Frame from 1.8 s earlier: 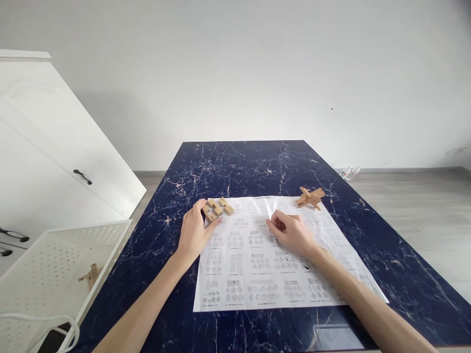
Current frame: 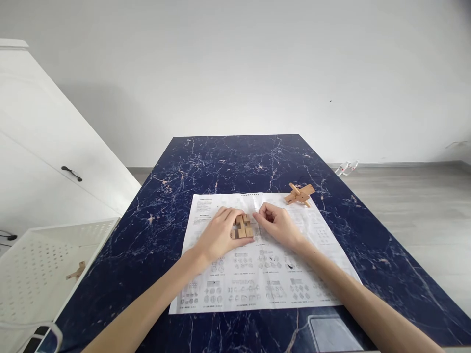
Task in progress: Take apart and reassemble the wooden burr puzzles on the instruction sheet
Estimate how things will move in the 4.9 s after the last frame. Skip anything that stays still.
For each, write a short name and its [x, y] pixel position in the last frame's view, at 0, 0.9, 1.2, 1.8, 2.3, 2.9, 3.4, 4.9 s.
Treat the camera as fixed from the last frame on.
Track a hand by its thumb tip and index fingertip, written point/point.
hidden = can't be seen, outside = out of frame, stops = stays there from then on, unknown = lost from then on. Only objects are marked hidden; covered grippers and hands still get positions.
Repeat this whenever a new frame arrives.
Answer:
light wooden block burr puzzle: [244, 227] [228, 219] [228, 218] [228, 215] [234, 221] [240, 220] [236, 215] [238, 227]
notched light wooden puzzle piece: hidden [250, 226] [251, 229] [255, 213] [245, 249] [245, 246] [260, 205] [249, 224]
left hand: [253, 240]/[247, 218] [237, 237]/[235, 210] [236, 233]/[235, 208] [238, 230]/[231, 202] [246, 237]/[242, 215] [239, 226]/[235, 218] [227, 211]/[234, 210] [252, 240]/[248, 215]
right hand: [255, 214]/[265, 222] [251, 239]/[245, 219] [253, 242]/[244, 218] [253, 226]/[254, 200] [257, 274]/[234, 229] [249, 264]/[236, 228] [260, 213]/[257, 209] [249, 225]/[253, 229]

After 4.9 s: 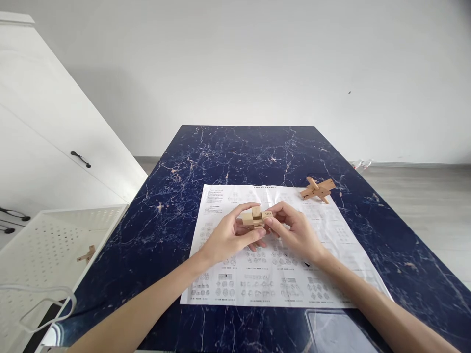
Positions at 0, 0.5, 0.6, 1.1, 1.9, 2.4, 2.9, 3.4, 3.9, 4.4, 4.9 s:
light wooden block burr puzzle: [253, 218] [255, 223] [256, 223] [256, 229] [247, 212] [234, 201] [245, 207] [246, 210] [259, 229] stops
notched light wooden puzzle piece: [257, 233] [257, 233] [257, 233] [257, 233] [257, 233] [260, 226] [273, 218] [262, 227] hidden hidden hidden
left hand: [269, 232]/[262, 206] [271, 241]/[264, 211] [271, 241]/[264, 211] [256, 219]/[264, 219] [265, 230]/[254, 205] [252, 212]/[244, 196] [260, 226]/[254, 199] [242, 200]/[252, 206] [261, 216]/[267, 217] [261, 218]/[268, 219] [261, 222]/[267, 217]
right hand: [264, 217]/[267, 221] [265, 218]/[271, 225] [265, 217]/[271, 226] [263, 221]/[271, 236] [264, 222]/[267, 223] [253, 242]/[254, 217] [280, 210]/[258, 216] [252, 236]/[255, 214] [262, 218]/[271, 239] stops

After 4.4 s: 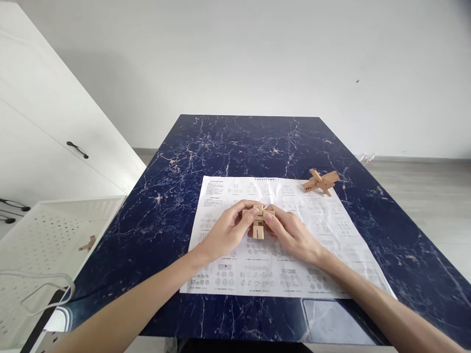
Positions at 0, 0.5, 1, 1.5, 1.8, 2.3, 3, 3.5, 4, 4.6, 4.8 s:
light wooden block burr puzzle: [258, 221] [259, 222] [260, 216] [241, 195] [236, 192] [250, 201] [259, 210] [259, 212] [261, 215] [261, 221] [262, 222]
left hand: [262, 210]/[269, 210] [262, 213]/[267, 209] [276, 234]/[269, 205] [257, 205]/[251, 192] [251, 201]/[243, 186] [267, 223]/[254, 188] [264, 227]/[263, 197] [264, 233]/[265, 200] [274, 241]/[269, 203] [267, 235]/[267, 203] [266, 234]/[269, 203]
right hand: [264, 212]/[270, 231] [263, 211]/[271, 231] [264, 206]/[282, 229] [272, 201]/[276, 217] [254, 233]/[255, 203] [272, 216]/[257, 203] [267, 213]/[257, 202] [262, 216]/[256, 207] [269, 210]/[266, 212] [269, 205]/[279, 227] [270, 204]/[276, 227]

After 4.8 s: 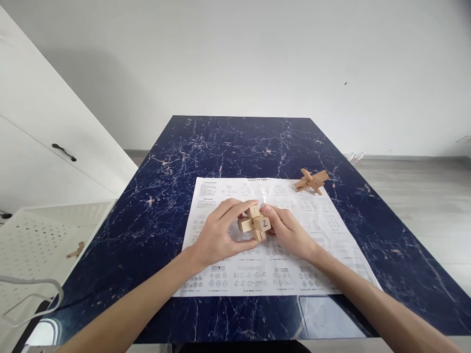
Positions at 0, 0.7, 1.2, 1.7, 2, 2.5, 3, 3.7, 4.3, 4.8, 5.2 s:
light wooden block burr puzzle: [255, 224] [286, 205] [324, 209] stops
left hand: [259, 236]/[260, 204] [247, 221]/[246, 198] [243, 233]/[249, 219] [177, 288]/[180, 269] [178, 288]/[181, 273] [179, 291]/[184, 279] [179, 293]/[185, 282] [184, 287]/[186, 275] [189, 286]/[188, 271] [189, 273]/[190, 258] [201, 205]/[201, 200]
right hand: [262, 205]/[269, 228] [295, 197]/[300, 217] [340, 232]/[345, 251] [296, 275]/[292, 288] [292, 275]/[290, 285] [293, 272]/[291, 285] [301, 268]/[298, 280] [295, 271]/[292, 284] stops

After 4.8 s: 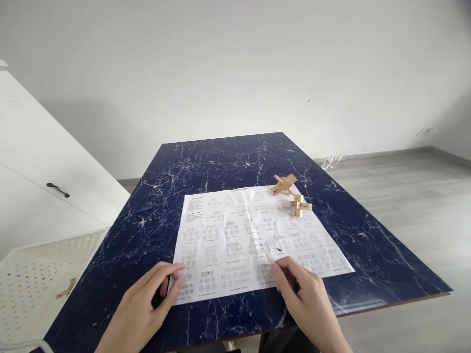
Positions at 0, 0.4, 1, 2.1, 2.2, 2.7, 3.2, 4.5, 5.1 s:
brown flat-slat wooden cross puzzle: [284, 184] [284, 184] [284, 184] [242, 187] [228, 198] [212, 224] [216, 233] [218, 234] [217, 229]
left hand: [180, 281]/[182, 270] [190, 219]/[190, 215] [186, 207]/[185, 206] [198, 216]/[198, 209] [210, 227]/[200, 204] [220, 249]/[209, 204] [222, 264]/[208, 206] [223, 262]/[215, 207] [223, 256]/[217, 205]
right hand: [272, 266]/[274, 281] [271, 265]/[274, 280] [268, 261]/[272, 272] [247, 189]/[250, 191] [233, 199]/[237, 201] [218, 223]/[219, 217] [217, 228]/[217, 237] [219, 228]/[218, 236] [220, 225]/[219, 232]

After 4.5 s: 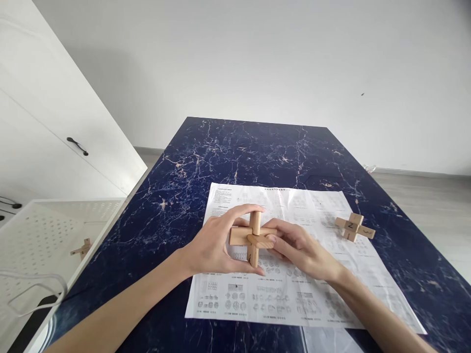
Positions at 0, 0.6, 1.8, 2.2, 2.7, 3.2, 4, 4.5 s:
brown flat-slat wooden cross puzzle: [254, 238] [253, 232] [254, 232] [254, 233] [256, 233] [256, 224] [245, 221] [251, 227]
left hand: [263, 278]/[262, 208] [264, 270]/[263, 204] [267, 275]/[257, 206] [273, 281]/[259, 210] [268, 278]/[263, 204] [263, 266]/[255, 195] [257, 256]/[259, 209] [265, 262]/[262, 224]
right hand: [265, 236]/[257, 242] [265, 231]/[256, 236] [266, 231]/[258, 239] [264, 233]/[258, 241] [268, 235]/[260, 243] [268, 226]/[263, 239] [251, 237]/[254, 253] [268, 222]/[273, 245]

